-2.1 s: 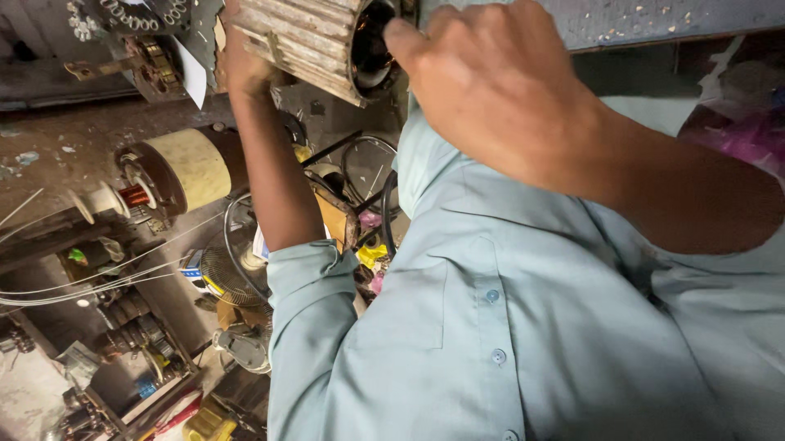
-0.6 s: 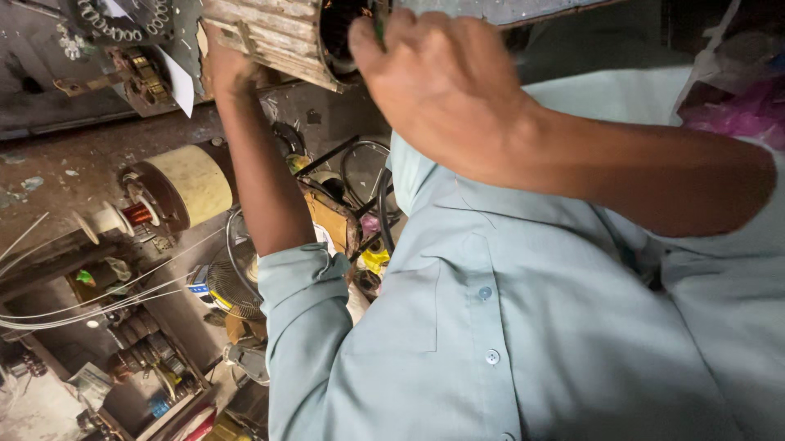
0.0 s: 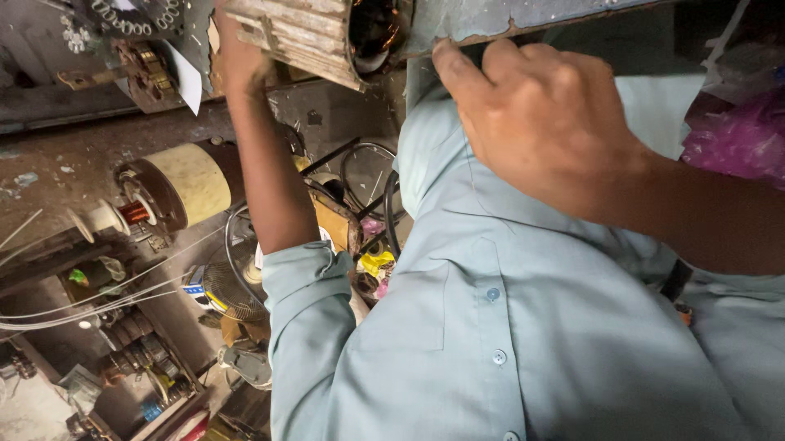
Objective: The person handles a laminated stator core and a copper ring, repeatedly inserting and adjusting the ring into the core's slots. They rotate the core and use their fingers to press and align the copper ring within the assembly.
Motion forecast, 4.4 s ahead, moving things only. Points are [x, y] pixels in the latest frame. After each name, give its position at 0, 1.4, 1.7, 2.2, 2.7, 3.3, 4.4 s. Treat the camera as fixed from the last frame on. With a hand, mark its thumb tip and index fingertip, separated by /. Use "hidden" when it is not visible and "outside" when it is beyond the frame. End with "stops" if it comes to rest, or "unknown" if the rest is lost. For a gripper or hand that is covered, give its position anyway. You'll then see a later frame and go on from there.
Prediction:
ribbed metal stator housing: [316, 33] [317, 43] [316, 39] [306, 35] [317, 4] outside outside
green-handled screwdriver: hidden [429, 29] [440, 24] hidden hidden [443, 31] outside
left hand: [281, 10]/outside [279, 26]/outside [281, 22]/outside [279, 9]/outside outside outside outside
right hand: [473, 82]/[441, 47] [476, 75]/[455, 40] [487, 71]/[468, 40] [443, 55]/[436, 44] [408, 63]/[400, 33] [492, 88]/[471, 38] [406, 9]/outside

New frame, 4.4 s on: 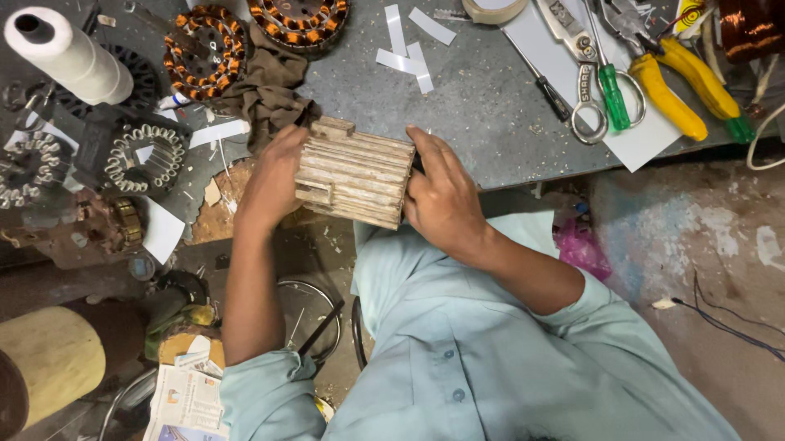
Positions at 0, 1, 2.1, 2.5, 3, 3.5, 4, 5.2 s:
left hand: [317, 170]/[318, 151] [336, 169]/[339, 143] [316, 178]/[316, 156] [314, 178]/[318, 155] [323, 175]/[323, 156] [338, 176]/[337, 144] [314, 181]/[315, 159] [314, 180]/[315, 160]
right hand: [404, 189]/[407, 168] [400, 186]/[396, 150] [399, 180]/[392, 150] [407, 180]/[399, 161] [401, 181]/[396, 149] [396, 181]/[390, 151] stops

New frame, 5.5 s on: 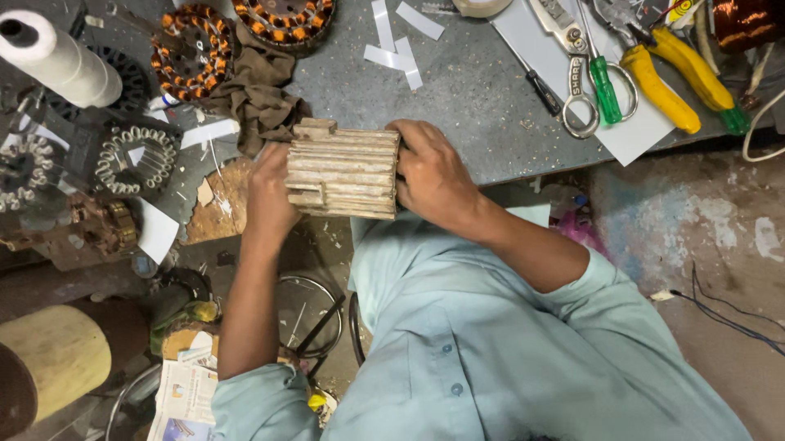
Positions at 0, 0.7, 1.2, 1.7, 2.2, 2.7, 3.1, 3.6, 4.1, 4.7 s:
ribbed metal stator housing: [343, 172] [344, 172] [346, 167] [350, 175] [350, 175] [350, 175] [350, 175] [350, 175] [324, 177] [326, 177]
white insulation paper strip: [420, 21] [420, 21] [420, 21] [420, 21] [487, 221] [473, 230] [462, 250] [411, 179] [432, 149] [454, 118]
left hand: [311, 177]/[313, 156] [307, 179]/[312, 164] [317, 162]/[321, 147] [316, 172]/[308, 151] [478, 245]/[484, 221] [458, 241]/[458, 217] [457, 252]/[459, 244] [272, 173]/[245, 147] [291, 172]/[269, 139] [290, 165]/[290, 146]
right hand: [393, 175]/[386, 150] [394, 174]/[385, 148] [396, 165]/[391, 148] [463, 78]/[448, 61] [503, 227]/[503, 217] [476, 239]/[480, 216] [469, 252]/[473, 241] [427, 185]/[430, 179] [405, 184]/[405, 178] [463, 126]/[466, 118]

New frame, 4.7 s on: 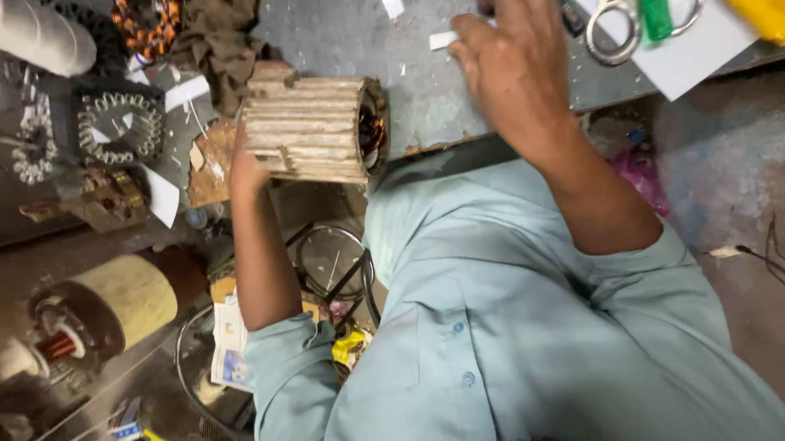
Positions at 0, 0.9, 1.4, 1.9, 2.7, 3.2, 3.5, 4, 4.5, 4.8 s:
white insulation paper strip: [444, 40] [471, 22] stops
left hand: [281, 114]/[281, 91] [293, 135]/[277, 82] [285, 124]/[284, 106] [296, 126]/[289, 108] [293, 122]/[289, 103] [295, 125]/[292, 104] [297, 126]/[292, 107] [299, 131]/[290, 107] [284, 119]/[279, 96] [272, 134]/[256, 107]
right hand: [453, 51]/[455, 40] [385, 120]/[379, 94] [382, 117]/[378, 93] [377, 124]/[372, 99] [376, 123]/[371, 91] [380, 125]/[371, 94] [381, 126]/[378, 100] [381, 126]/[372, 100] [373, 121]/[369, 98] [375, 128]/[372, 113]

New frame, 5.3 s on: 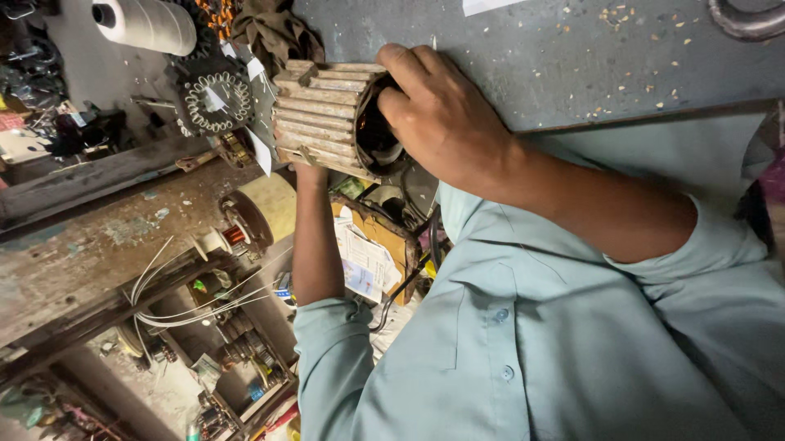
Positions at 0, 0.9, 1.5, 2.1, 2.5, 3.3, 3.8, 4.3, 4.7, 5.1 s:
ribbed metal stator housing: [335, 118] [357, 107] [364, 97] [366, 102] [363, 105] [369, 105] [374, 104] [379, 83] [362, 100] [259, 187]
green-handled screwdriver: hidden hidden [455, 226] [379, 157] [395, 195] [384, 190] [384, 231] [489, 134] outside outside
white insulation paper strip: [488, 5] [488, 5] [488, 5] [488, 5] [488, 5] [488, 5] [488, 5] [488, 5] [454, 39] [313, 126]
left hand: [305, 109]/[304, 87] [329, 81]/[338, 38] [328, 57]/[347, 38] [334, 80]/[321, 48] [330, 82]/[316, 49] [331, 82]/[319, 49] [332, 83]/[320, 49] [345, 59]/[346, 22] [349, 86]/[331, 26] [313, 121]/[285, 91]
right hand: [397, 114]/[398, 106] outside [559, 163]/[561, 125] [426, 142]/[421, 131] [448, 175]/[420, 141] [442, 163]/[413, 135] [476, 185]/[448, 160] outside [519, 1]/outside [402, 74]/[401, 67]

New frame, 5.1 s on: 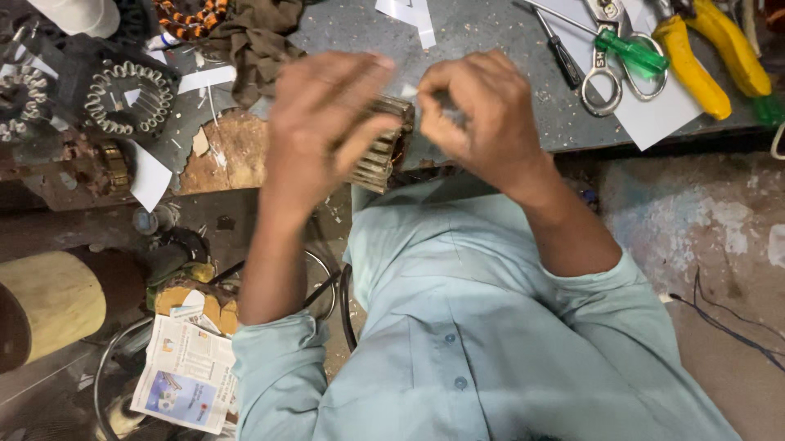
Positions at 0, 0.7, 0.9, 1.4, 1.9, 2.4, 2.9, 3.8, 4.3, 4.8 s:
ribbed metal stator housing: [374, 145] [374, 145] [374, 145] [374, 145] [338, 131] [332, 132] [336, 132] stops
white insulation paper strip: [411, 92] [396, 124] [401, 131] [439, 136] hidden hidden hidden hidden hidden hidden
left hand: [369, 105]/[367, 70] [384, 127]/[382, 108] [385, 137]/[380, 125] [274, 114]/[274, 115] [308, 123]/[294, 68] [313, 130]/[312, 87] [317, 133]/[321, 82] [310, 128]/[304, 70] [312, 94]/[320, 70] [314, 99]/[319, 72]
right hand: [430, 98]/[437, 90] [402, 130]/[413, 115] [408, 140]/[415, 123] [470, 132]/[466, 136] [402, 150]/[404, 143] [394, 152]/[400, 146] stops

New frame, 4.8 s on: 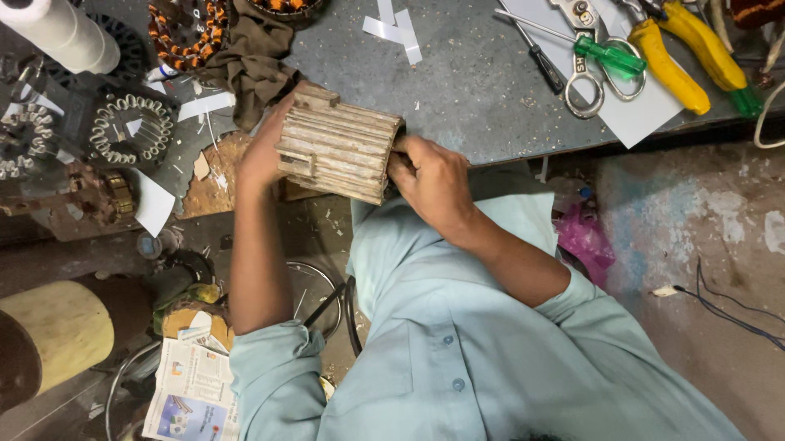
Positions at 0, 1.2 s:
left hand: [311, 114]/[315, 88] [319, 128]/[325, 105]
right hand: [391, 157]/[398, 149] [384, 146]/[385, 104]

